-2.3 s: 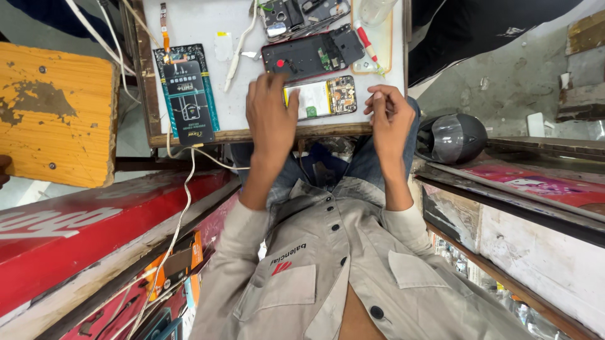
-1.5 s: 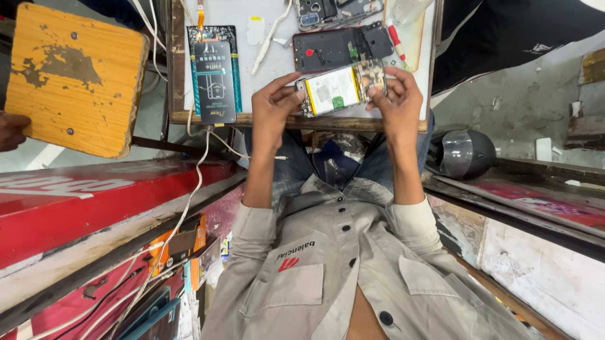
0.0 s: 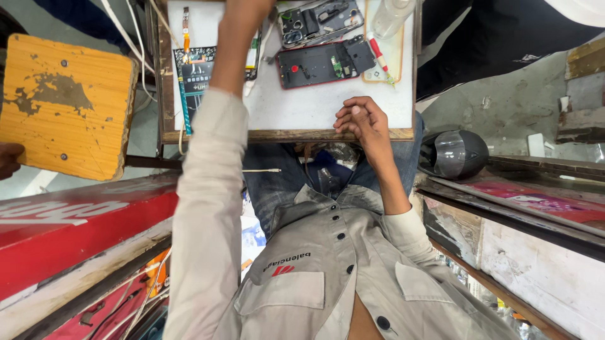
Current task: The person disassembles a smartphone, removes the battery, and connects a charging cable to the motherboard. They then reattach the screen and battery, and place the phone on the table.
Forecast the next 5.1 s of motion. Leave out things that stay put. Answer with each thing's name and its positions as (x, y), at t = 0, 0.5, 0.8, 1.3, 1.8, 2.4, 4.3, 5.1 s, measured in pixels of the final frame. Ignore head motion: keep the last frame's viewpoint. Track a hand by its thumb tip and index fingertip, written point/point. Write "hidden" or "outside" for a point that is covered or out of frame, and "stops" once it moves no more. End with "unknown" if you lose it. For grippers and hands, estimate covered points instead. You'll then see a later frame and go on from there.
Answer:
open smartphone body with exposed battery: (250, 55) (250, 55) (250, 55) (247, 33) (325, 107) (319, 111) stops
phone midframe with black camera cover: (307, 24) (307, 24) (307, 24) (307, 24) (307, 24) (307, 24) (237, 46) (252, 50)
right hand: (356, 107)/(345, 105) (358, 109)/(348, 104) (357, 110)/(349, 105) (354, 111)/(347, 106) (367, 110)/(368, 98) (367, 117)/(368, 105) outside/(332, 11) unknown

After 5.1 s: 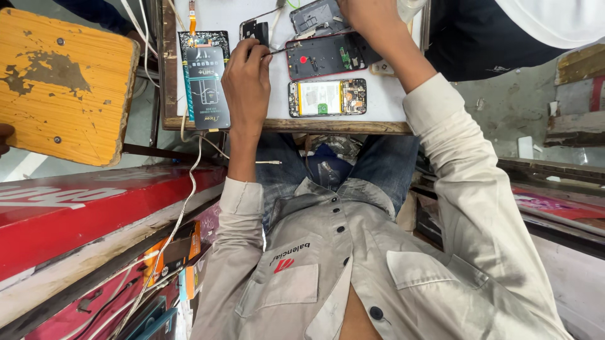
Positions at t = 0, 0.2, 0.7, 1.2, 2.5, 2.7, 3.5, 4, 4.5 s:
small black speaker cover piece: hidden hidden (355, 60) (344, 101) (292, 99) stops
left hand: (267, 57)/(265, 52) (270, 59)/(268, 55) (271, 57)/(268, 50) (291, 87)/(291, 77) (296, 120)/(288, 83) (296, 120)/(288, 81) (296, 133)/(292, 112) (312, 136)/(297, 117) (303, 131)/(291, 113)

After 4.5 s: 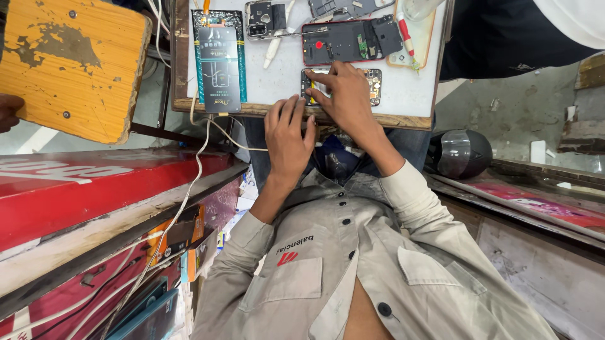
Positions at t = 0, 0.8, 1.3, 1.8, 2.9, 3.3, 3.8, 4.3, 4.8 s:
phone midframe with black camera cover: (274, 18) (274, 18) (273, 14) (317, 40) (416, 72) (415, 71) (404, 71) (397, 78) (391, 85)
left hand: (312, 119)/(301, 100) (285, 49)/(285, 31) (287, 35)/(284, 40) (288, 49)/(288, 32) (309, 81)/(305, 65) (295, 75)/(297, 64) (291, 71)/(294, 60) (292, 70)/(296, 53) (299, 31)/(296, 11)
right hand: (309, 92)/(309, 73) (342, 79)/(337, 86) (355, 85)/(347, 91) (379, 74)/(372, 85) (436, 80)/(453, 59) (431, 82)/(450, 60) (424, 82)/(439, 58) (420, 83)/(431, 60) (415, 89)/(422, 65)

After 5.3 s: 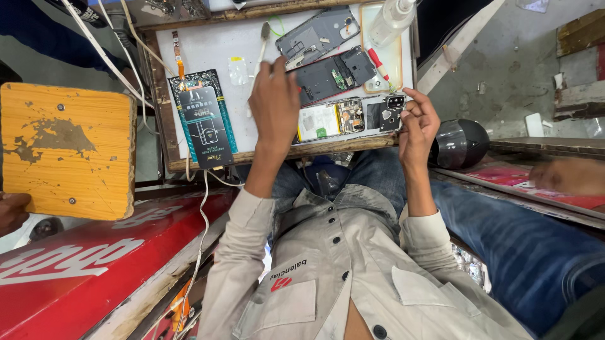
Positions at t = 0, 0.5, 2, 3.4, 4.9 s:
phone midframe with black camera cover: (380, 114) (386, 113) (381, 91) stops
left hand: (291, 76)/(283, 61) (342, 29)/(343, 27) (339, 162)/(331, 153) (305, 137)/(306, 132) (306, 142)/(307, 137)
right hand: (403, 113)/(406, 91) (406, 115)/(411, 90) (406, 118)/(404, 108) (349, 115)/(350, 110) (344, 127)/(348, 116)

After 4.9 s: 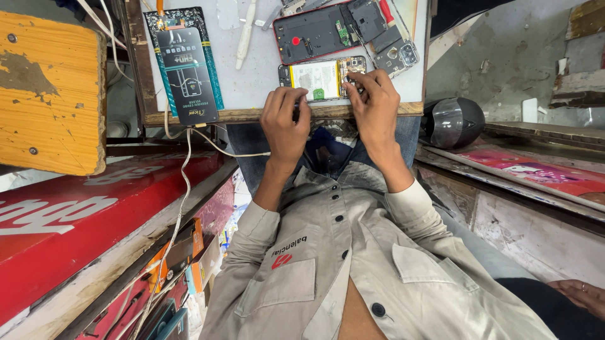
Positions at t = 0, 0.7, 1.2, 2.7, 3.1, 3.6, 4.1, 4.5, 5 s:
left hand: (303, 99)/(304, 94) (316, 93)/(318, 81) (330, 85)/(338, 63) (331, 89)/(341, 65) (334, 87)/(341, 65) (329, 84)/(339, 63) (339, 92)/(343, 69) (336, 89)/(342, 72) (334, 88)/(342, 70)
right hand: (346, 85)/(351, 73) (349, 84)/(349, 73) (348, 84)/(349, 72) (349, 84)/(347, 72) (349, 85)/(348, 73) (350, 85)/(347, 72) (353, 89)/(349, 77) (383, 71)/(426, 42) (403, 74)/(412, 56)

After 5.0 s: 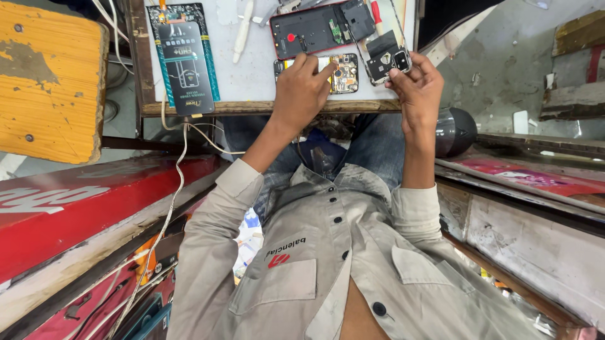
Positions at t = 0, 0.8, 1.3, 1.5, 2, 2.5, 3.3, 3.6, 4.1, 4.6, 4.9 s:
phone midframe with black camera cover: (385, 52) (352, 73) (339, 82) (339, 81) (344, 80) (346, 86) (341, 76) (337, 72) stops
red-edged black phone housing: (321, 28) (321, 28) (321, 28) (321, 28) (321, 28) (323, 23) (322, 12) stops
left hand: (326, 82)/(334, 64) (295, 84)/(266, 41) (289, 76)/(291, 66) (292, 74)/(293, 65) (298, 74)/(295, 55) (309, 50)/(305, 40) (340, 104)/(346, 61) (330, 99)/(336, 56) (333, 101)/(334, 50) (319, 99)/(313, 52) (317, 99)/(314, 47)
right hand: (392, 70)/(401, 54) (369, 74)/(379, 48) (356, 76)/(363, 54) (357, 75)/(363, 57) (361, 71)/(367, 53) (365, 77)/(368, 59) (364, 77)/(367, 53) (383, 63)/(384, 49) (357, 73)/(361, 53) (342, 84)/(349, 47) (341, 84)/(352, 48)

